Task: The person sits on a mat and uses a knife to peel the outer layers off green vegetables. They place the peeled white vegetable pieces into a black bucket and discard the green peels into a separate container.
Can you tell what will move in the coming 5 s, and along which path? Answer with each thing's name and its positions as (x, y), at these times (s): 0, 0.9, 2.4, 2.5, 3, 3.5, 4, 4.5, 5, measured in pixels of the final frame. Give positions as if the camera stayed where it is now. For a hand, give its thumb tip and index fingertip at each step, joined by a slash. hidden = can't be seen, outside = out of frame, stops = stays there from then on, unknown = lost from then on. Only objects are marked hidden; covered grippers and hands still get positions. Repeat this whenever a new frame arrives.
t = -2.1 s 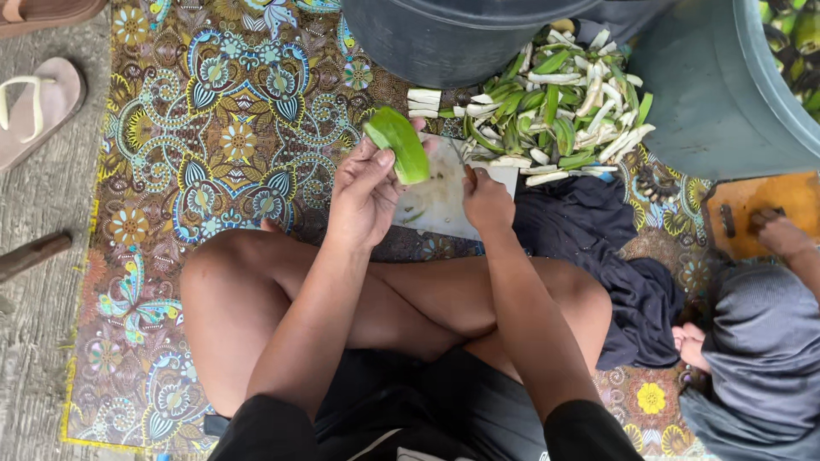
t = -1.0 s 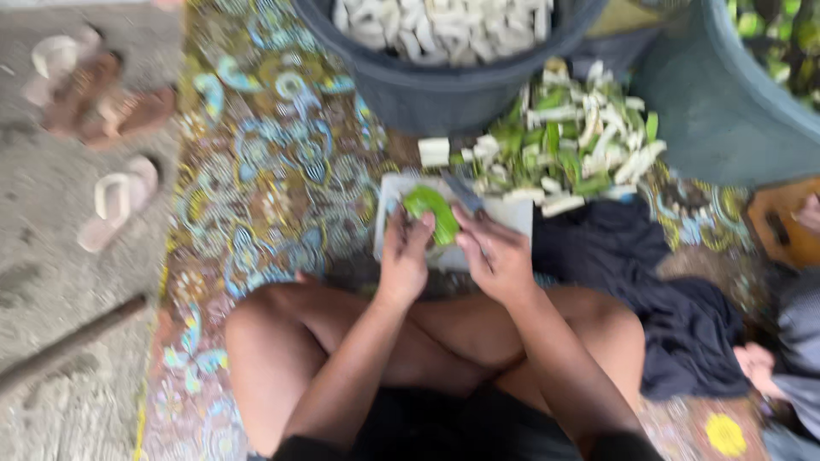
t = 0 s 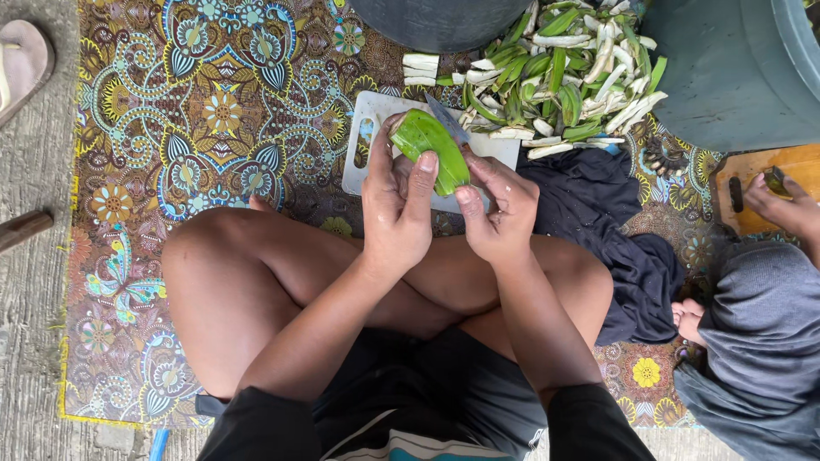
green banana: (432, 150) (437, 149) (439, 164) (442, 164) (412, 161) (424, 166) (419, 176) (417, 169) (410, 169)
left hand: (424, 158)/(400, 116) (434, 154)/(402, 118) (428, 171)/(419, 127) (430, 174)/(422, 131) (399, 152)/(402, 123) (435, 176)/(427, 137) (433, 201)/(407, 116) (430, 203)/(397, 130) (428, 200)/(377, 132)
right hand: (466, 186)/(459, 159) (459, 179)/(455, 159) (457, 198)/(459, 181) (466, 199)/(463, 179) (428, 209)/(440, 158) (447, 201)/(444, 183) (449, 212)/(445, 193) (426, 214)/(435, 180) (441, 198)/(433, 170)

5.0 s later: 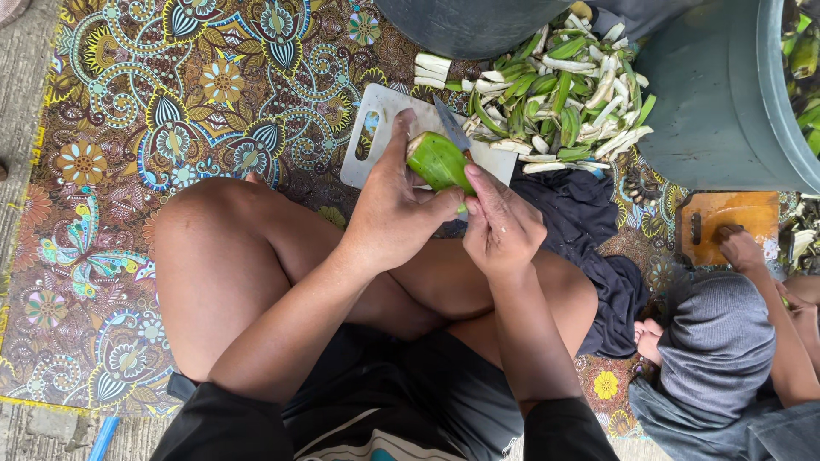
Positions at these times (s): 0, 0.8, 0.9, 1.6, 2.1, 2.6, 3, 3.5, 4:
green banana: (441, 164) (434, 157) (429, 158) (438, 144) (415, 112) (422, 118) (417, 124) (384, 79) (390, 96)
wooden-handled knife: (460, 136) (460, 136) (460, 136) (460, 136) (460, 147) (499, 109) (459, 125) (418, 137) (429, 149)
left hand: (454, 198)/(406, 123) (447, 183)/(402, 109) (434, 179)/(388, 104) (454, 150)/(442, 117) (395, 111)/(407, 84) (414, 135)/(413, 97) (409, 139)/(403, 97) (380, 84)/(384, 56) (391, 103)/(385, 92)
right hand: (471, 197)/(467, 168) (466, 194)/(463, 181) (460, 190)/(461, 182) (517, 135)/(510, 147) (473, 170)/(482, 166) (520, 194)/(501, 161) (488, 198)/(471, 174) (447, 214)/(447, 183) (467, 196)/(434, 183)

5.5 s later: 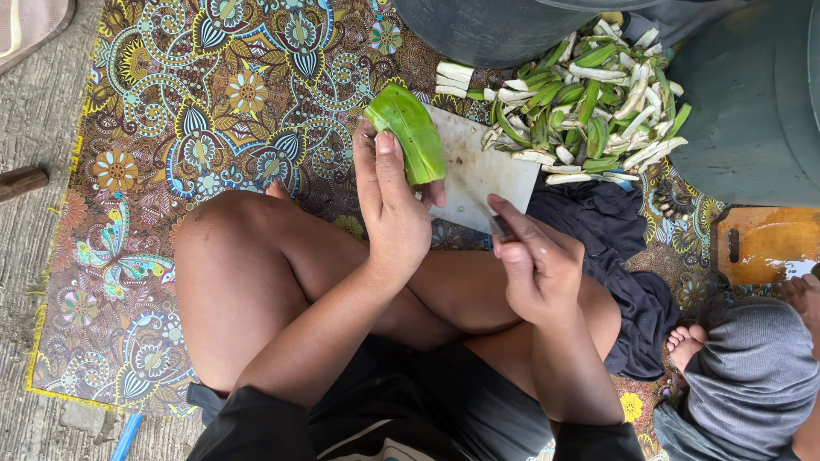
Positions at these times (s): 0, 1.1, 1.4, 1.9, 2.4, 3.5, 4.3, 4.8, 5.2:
green banana: (407, 133) (472, 89) (466, 93) (453, 69) (425, 51) (419, 43) (498, 105) (500, 119) (508, 121)
wooden-handled knife: (498, 223) (510, 125) (494, 99) (471, 104) (453, 127) (469, 152) hidden hidden hidden
left hand: (385, 144)/(408, 134) (429, 63)/(458, 57) (429, 67)/(466, 74) (413, 33)/(440, 69) (371, 29)/(423, 53) (371, 1)/(419, 28) (485, 82)/(471, 79) (499, 105)/(467, 80) (503, 109)/(475, 83)
right hand: (509, 243)/(491, 200) (524, 175)/(487, 220) (508, 150)/(478, 187) (487, 158)/(464, 167) (483, 171)/(460, 176) (476, 166)/(482, 180) (511, 153)/(532, 112) (540, 151)/(536, 124) (546, 146)/(531, 130)

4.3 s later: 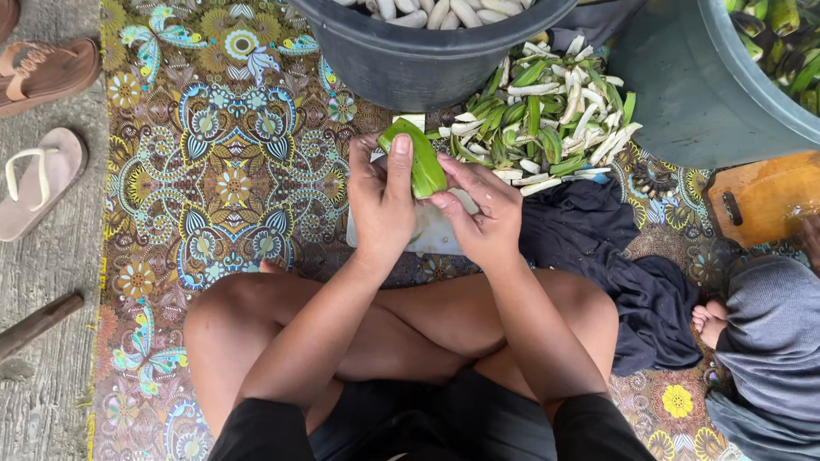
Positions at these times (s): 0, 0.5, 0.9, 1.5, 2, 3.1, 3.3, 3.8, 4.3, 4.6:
green banana: (415, 158) (415, 170) (421, 170) (408, 163) (422, 167) (435, 180) (432, 181) (439, 176) (435, 195) (415, 211)
left hand: (396, 143)/(392, 140) (408, 160)/(380, 146) (411, 163)/(384, 148) (402, 149)/(382, 136) (402, 153)/(395, 144) (423, 157)/(419, 148) (427, 161)/(420, 154) (438, 153)/(427, 147) (432, 163)/(428, 171) (409, 182)/(409, 185)
right hand: (436, 193)/(442, 156) (456, 187)/(446, 166) (459, 182)/(446, 171) (506, 164)/(496, 174) (444, 203)/(450, 166) (457, 197)/(466, 221) (458, 197)/(458, 215) (447, 179)/(460, 192) (450, 184)/(451, 207) (427, 193)/(428, 221)

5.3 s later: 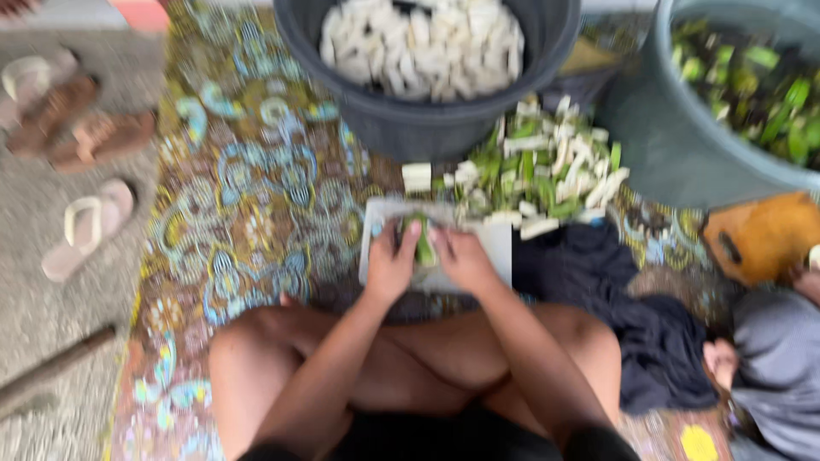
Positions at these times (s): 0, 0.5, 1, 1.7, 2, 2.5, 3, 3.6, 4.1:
green banana: (420, 241) (426, 223) (434, 214) (426, 211) (424, 216) (427, 223) (411, 214) (409, 225) (419, 229)
left hand: (418, 222)/(407, 219) (437, 248)/(428, 232) (441, 239)/(441, 226) (433, 235)/(421, 198) (426, 238)/(421, 214) (434, 247)/(421, 202) (423, 220)/(414, 206) (422, 229)/(422, 214) (428, 236)/(428, 219)
right hand: (433, 234)/(439, 251) (438, 217)/(442, 224) (440, 208)/(452, 219) (436, 214)/(445, 224) (439, 212)/(443, 228) (433, 216)/(444, 227) (425, 232)/(440, 238) (432, 233)/(437, 254) (434, 233)/(437, 252)

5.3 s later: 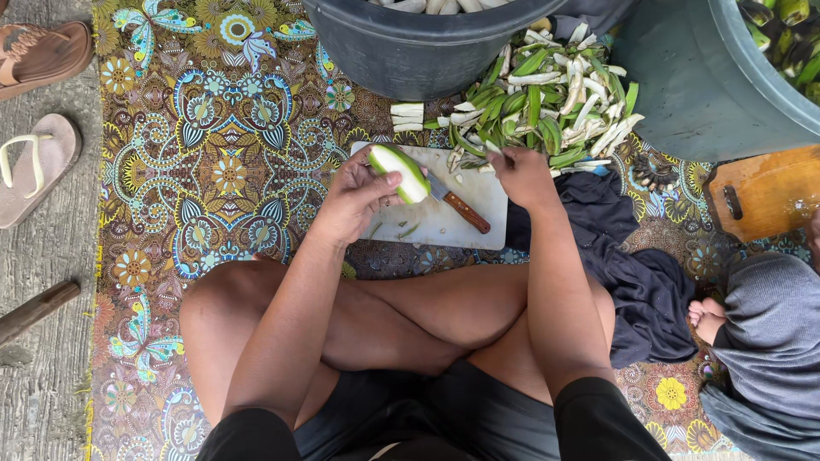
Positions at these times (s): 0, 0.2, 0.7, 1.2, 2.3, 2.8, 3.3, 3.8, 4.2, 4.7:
green banana: (398, 173) (396, 168) (412, 163) (411, 169) (404, 164) (407, 172) (402, 171) (369, 151) (359, 144) (375, 141)
wooden-handled knife: (450, 199) (450, 199) (450, 199) (450, 199) (450, 199) (443, 194) (440, 192) (438, 191) (444, 181) (407, 185)
left hand: (403, 178)/(406, 154) (397, 172)/(398, 151) (407, 166)/(402, 147) (423, 165)/(412, 150) (396, 149)/(409, 156) (405, 155)/(410, 153) (403, 160)/(397, 144) (360, 142)/(363, 128) (359, 148)/(339, 117) (369, 141)/(373, 129)
right hand: (499, 155)/(499, 170) (487, 177)/(490, 187) (455, 166)/(457, 143) (432, 178)/(428, 165) (433, 187)/(437, 163) (431, 183)/(420, 162) (435, 179)/(422, 166) (446, 211)/(460, 195) (459, 193)/(472, 179) (450, 202)/(440, 182)

